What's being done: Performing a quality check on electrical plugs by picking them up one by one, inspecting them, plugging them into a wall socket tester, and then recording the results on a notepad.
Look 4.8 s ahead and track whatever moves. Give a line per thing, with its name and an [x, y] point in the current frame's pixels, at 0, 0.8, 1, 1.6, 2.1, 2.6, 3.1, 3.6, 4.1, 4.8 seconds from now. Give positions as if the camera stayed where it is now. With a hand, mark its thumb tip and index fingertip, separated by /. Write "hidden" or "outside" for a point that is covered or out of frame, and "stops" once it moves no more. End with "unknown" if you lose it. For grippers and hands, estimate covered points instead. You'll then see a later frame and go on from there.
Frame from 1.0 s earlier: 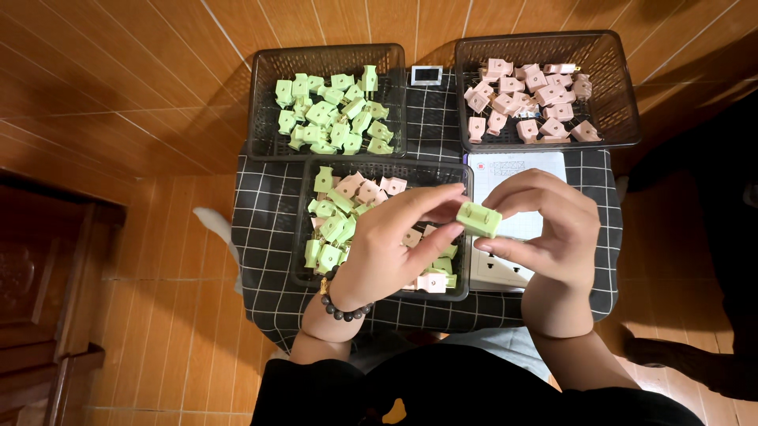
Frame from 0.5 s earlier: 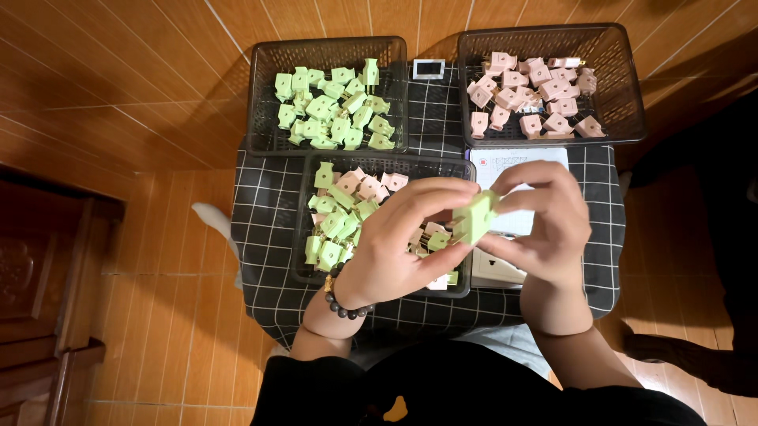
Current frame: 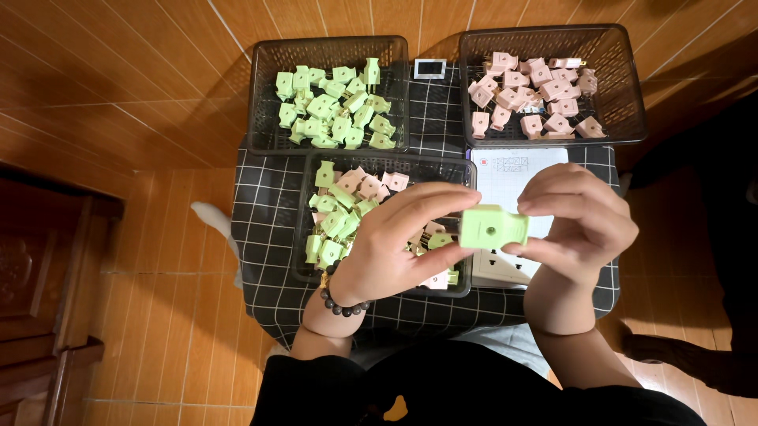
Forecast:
light green electrical plug: [493, 227] [491, 228] [493, 230] [484, 226] [465, 215] [473, 218] [470, 225] [481, 224] [485, 215] [482, 207]
left hand: [471, 245]/[469, 200] [475, 254]/[470, 200] [474, 257]/[470, 200] [464, 256]/[459, 201] [471, 239]/[460, 197] [466, 228]/[466, 191] [473, 255]/[454, 199] [470, 245]/[477, 219] [465, 232]/[456, 195] [457, 218]/[455, 208]
right hand: [500, 242]/[520, 205] [498, 248]/[520, 206] [497, 252]/[521, 208] [489, 247]/[506, 203] [472, 222]/[478, 186] [486, 236]/[491, 200] [483, 252]/[485, 205] [473, 226]/[465, 190] [502, 239]/[495, 191] [490, 215]/[498, 197]

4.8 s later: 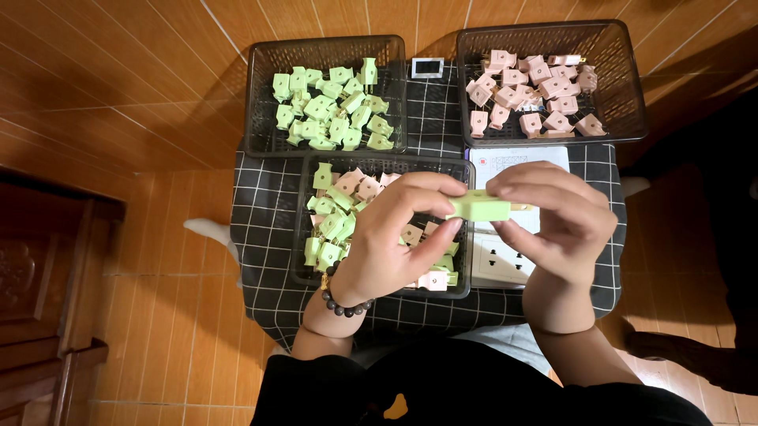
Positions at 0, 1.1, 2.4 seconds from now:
light green electrical plug: [480, 207] [474, 210] [470, 223]
left hand: [453, 218]/[452, 208] [469, 232]/[469, 215] [470, 239]/[483, 207]
right hand: [488, 214]/[496, 197] [480, 205]/[489, 171] [511, 254]/[527, 224]

